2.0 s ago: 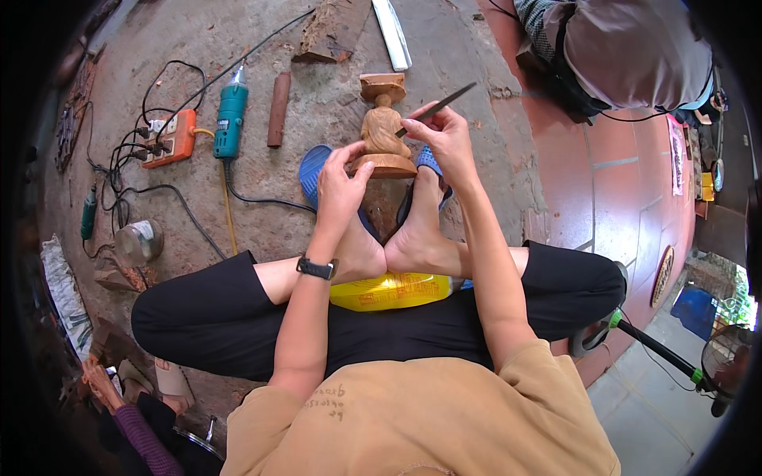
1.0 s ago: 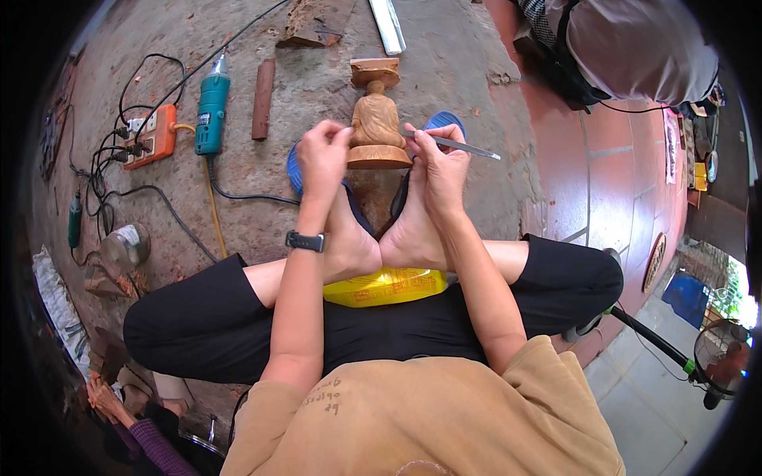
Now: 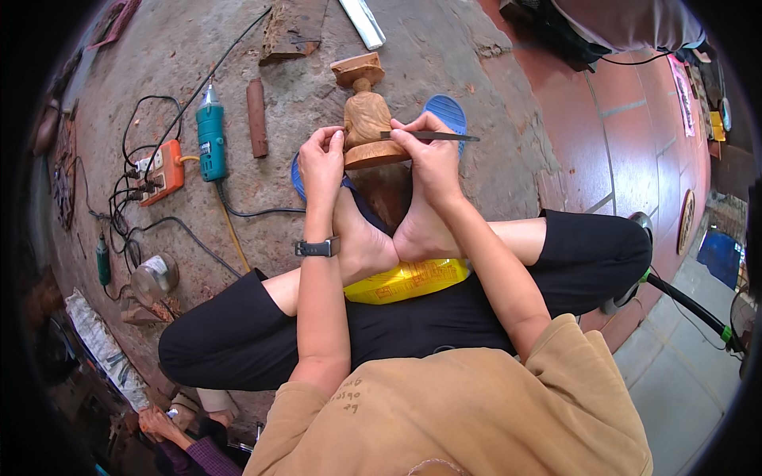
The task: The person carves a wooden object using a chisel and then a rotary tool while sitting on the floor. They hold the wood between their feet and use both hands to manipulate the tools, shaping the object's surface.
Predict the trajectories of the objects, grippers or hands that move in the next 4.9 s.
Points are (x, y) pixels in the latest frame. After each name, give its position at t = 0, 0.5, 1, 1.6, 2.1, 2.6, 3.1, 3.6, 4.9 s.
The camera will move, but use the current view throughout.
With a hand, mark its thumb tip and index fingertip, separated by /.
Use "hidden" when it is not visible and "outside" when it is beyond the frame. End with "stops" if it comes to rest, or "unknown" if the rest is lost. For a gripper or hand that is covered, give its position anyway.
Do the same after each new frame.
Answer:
thin dark metal chisel: (431, 136) (443, 134) (437, 133) (446, 134) (449, 134) (447, 132) (444, 132) (439, 135) (429, 132)
left hand: (337, 131)/(340, 131) (340, 130)/(341, 129) (340, 130)/(340, 129) (352, 129)/(352, 129) (354, 131)/(352, 127) (354, 129)/(352, 125) (352, 130)/(350, 126) (351, 130)/(349, 127) (339, 132)/(342, 126)
right hand: (393, 132)/(403, 136) (408, 128)/(417, 132) (403, 129)/(412, 134) (413, 128)/(422, 137) (418, 126)/(427, 132) (415, 126)/(423, 132) (408, 126)/(418, 131) (407, 129)/(413, 132) (395, 132)/(401, 135)

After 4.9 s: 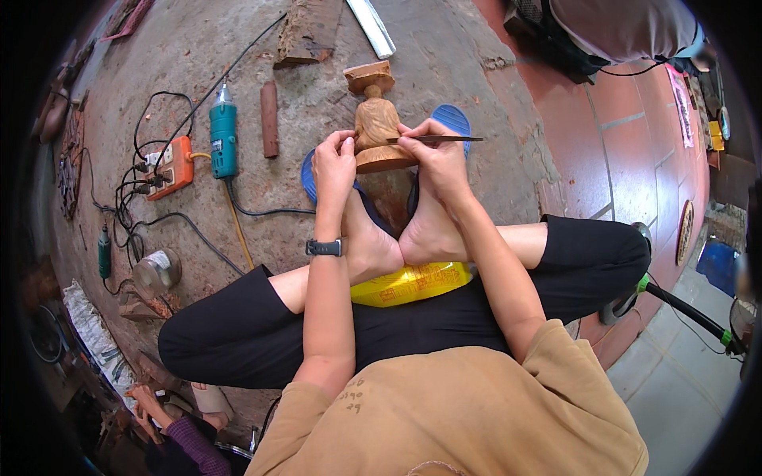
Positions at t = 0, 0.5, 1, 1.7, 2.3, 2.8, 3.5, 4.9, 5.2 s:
thin dark metal chisel: (435, 139) (444, 137) (442, 136) (451, 133) (394, 72) (342, 80) (341, 74) stops
left hand: (348, 138)/(350, 132) (346, 138)/(348, 133) (346, 138)/(347, 133) (350, 138)/(351, 134) (326, 152)/(339, 131) (343, 137)/(336, 115) stops
right hand: (402, 138)/(407, 141) (408, 135)/(415, 137) (409, 134)/(414, 135) (424, 125)/(428, 129) (376, 93)/(382, 93) (354, 105)/(357, 92) (354, 104)/(360, 92) (352, 94)/(354, 87) (354, 92)/(356, 87)

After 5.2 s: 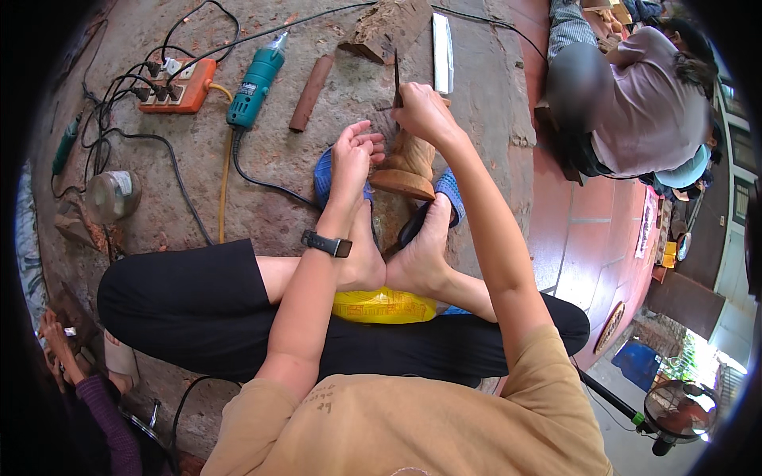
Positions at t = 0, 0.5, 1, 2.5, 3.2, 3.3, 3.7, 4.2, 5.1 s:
thin dark metal chisel: (396, 83) (459, 56) (442, 52) stops
large teal corded rotary tool: (257, 83) (257, 83) (257, 83) (293, 79) (385, 109) (382, 114) (393, 136) (437, 171) (481, 198)
left hand: (371, 141)/(369, 123) (373, 142)/(371, 124) (375, 141)/(374, 128) (312, 105)/(288, 88) (363, 71)/(411, 85) (361, 76)/(406, 92) (385, 99)/(405, 117) (448, 159)/(441, 156) (473, 242)/(455, 167)
right hand: (403, 110)/(404, 105) (444, 67)/(452, 65) (444, 57)/(455, 51) (420, 148)/(417, 134) (420, 204)/(443, 136) (403, 208)/(435, 133) (393, 213)/(424, 153) (413, 240)/(444, 205) (474, 187)/(454, 171)

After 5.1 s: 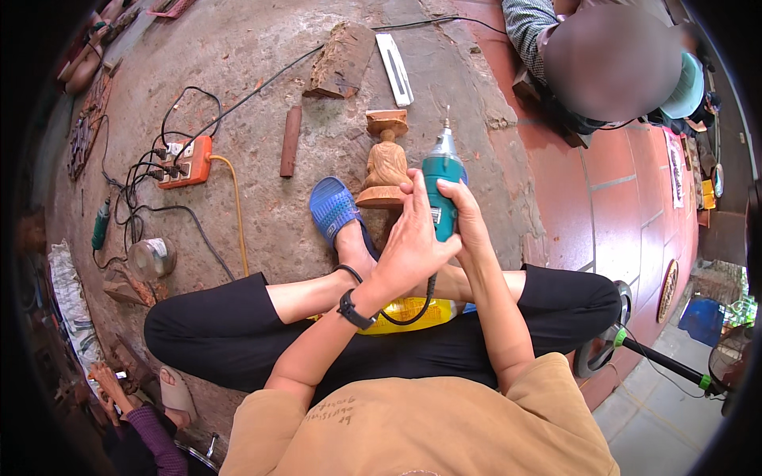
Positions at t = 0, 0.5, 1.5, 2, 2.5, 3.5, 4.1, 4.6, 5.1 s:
large teal corded rotary tool: (443, 190) (459, 209) (390, 183) (389, 182) (388, 183) (387, 180) (388, 180) (385, 179) (381, 179)
left hand: (456, 234)/(417, 169) (455, 222)/(439, 191) (399, 181)/(381, 161) (397, 179)/(384, 160) (395, 177)/(386, 162) (391, 172)/(385, 161) stops
right hand: (440, 183)/(423, 173) (452, 185)/(444, 185) (388, 147)/(385, 152) (390, 145)/(382, 160) (387, 147)/(380, 161) (385, 144)/(378, 160) (386, 144)/(379, 159) (381, 144)/(376, 157) (373, 144)/(370, 157)

